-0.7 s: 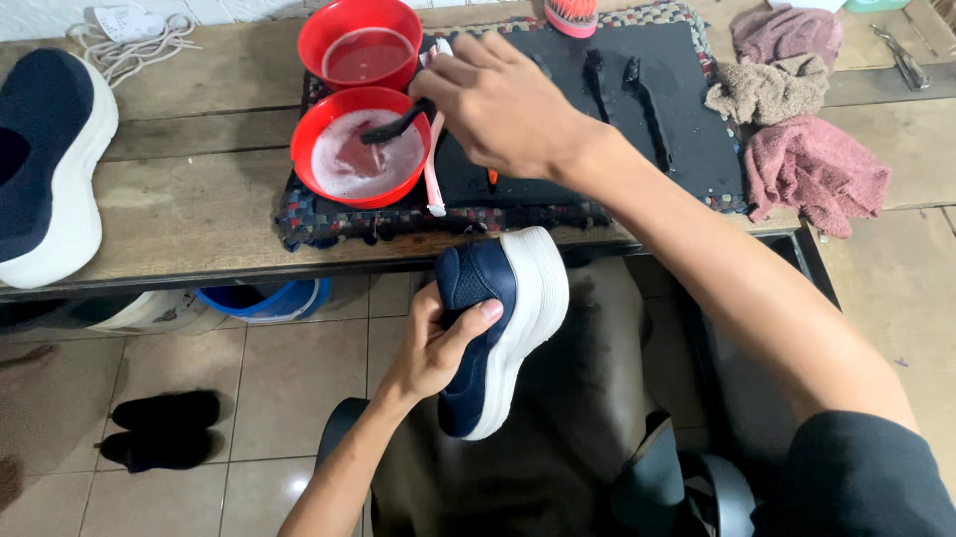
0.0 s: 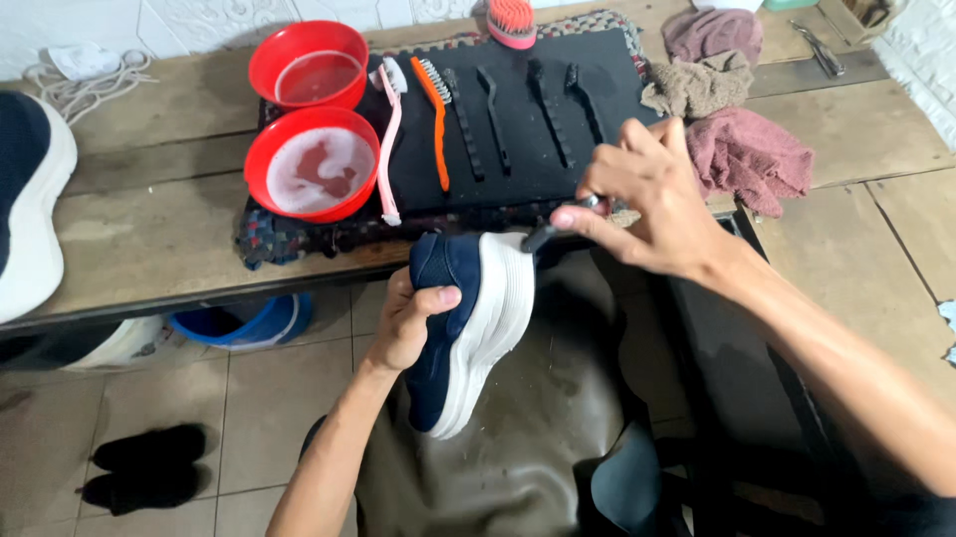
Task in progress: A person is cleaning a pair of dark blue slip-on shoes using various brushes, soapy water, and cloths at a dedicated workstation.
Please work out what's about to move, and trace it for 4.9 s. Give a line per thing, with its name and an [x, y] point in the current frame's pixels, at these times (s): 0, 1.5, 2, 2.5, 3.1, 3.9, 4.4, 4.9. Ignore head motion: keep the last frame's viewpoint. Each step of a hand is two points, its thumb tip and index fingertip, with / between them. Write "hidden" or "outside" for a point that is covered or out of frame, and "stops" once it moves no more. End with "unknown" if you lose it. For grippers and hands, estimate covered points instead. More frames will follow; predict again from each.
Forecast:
dark blue slip-on shoe with white sole: [469, 328] [471, 308] [478, 301] [470, 305] [471, 293] [458, 293] [448, 304] [453, 297]
black cleaning brush: [559, 224] [537, 262] [543, 220] [537, 210] [507, 275] [482, 352] [538, 99] [525, 122]
pink cloth: [750, 157] [750, 157] [750, 157] [750, 157] [750, 157] [750, 157] [750, 157] [716, 138]
left hand: [449, 295]/[426, 305] [428, 249]/[438, 243] [440, 227]/[445, 234] [456, 239]/[462, 241] [428, 191]/[436, 206] [423, 189]/[422, 206] [404, 212]/[412, 192] [414, 212]/[429, 210]
right hand: [551, 239]/[587, 222] [541, 243]/[580, 238] [559, 232]/[596, 227] [556, 200]/[599, 208] [524, 268]/[571, 266] [494, 325]/[537, 313] [564, 99]/[567, 103] [685, 126]/[757, 103]

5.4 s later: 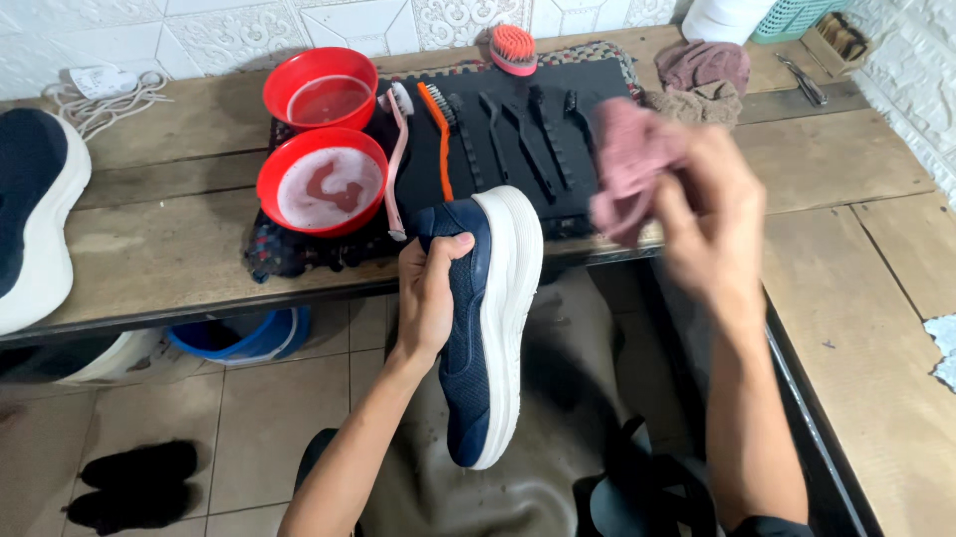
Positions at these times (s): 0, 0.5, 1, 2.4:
dark blue slip-on shoe with white sole: [487, 321] [454, 308] [444, 288] [462, 247]
pink cloth: [632, 164] [515, 377] [484, 370] [494, 295]
left hand: [460, 238]/[453, 267] [421, 206]/[426, 229] [406, 181]/[414, 198] [418, 162]/[421, 180]
right hand: [664, 194]/[636, 166] [541, 345]/[514, 339] [518, 355]/[492, 362] [524, 326]/[498, 314]

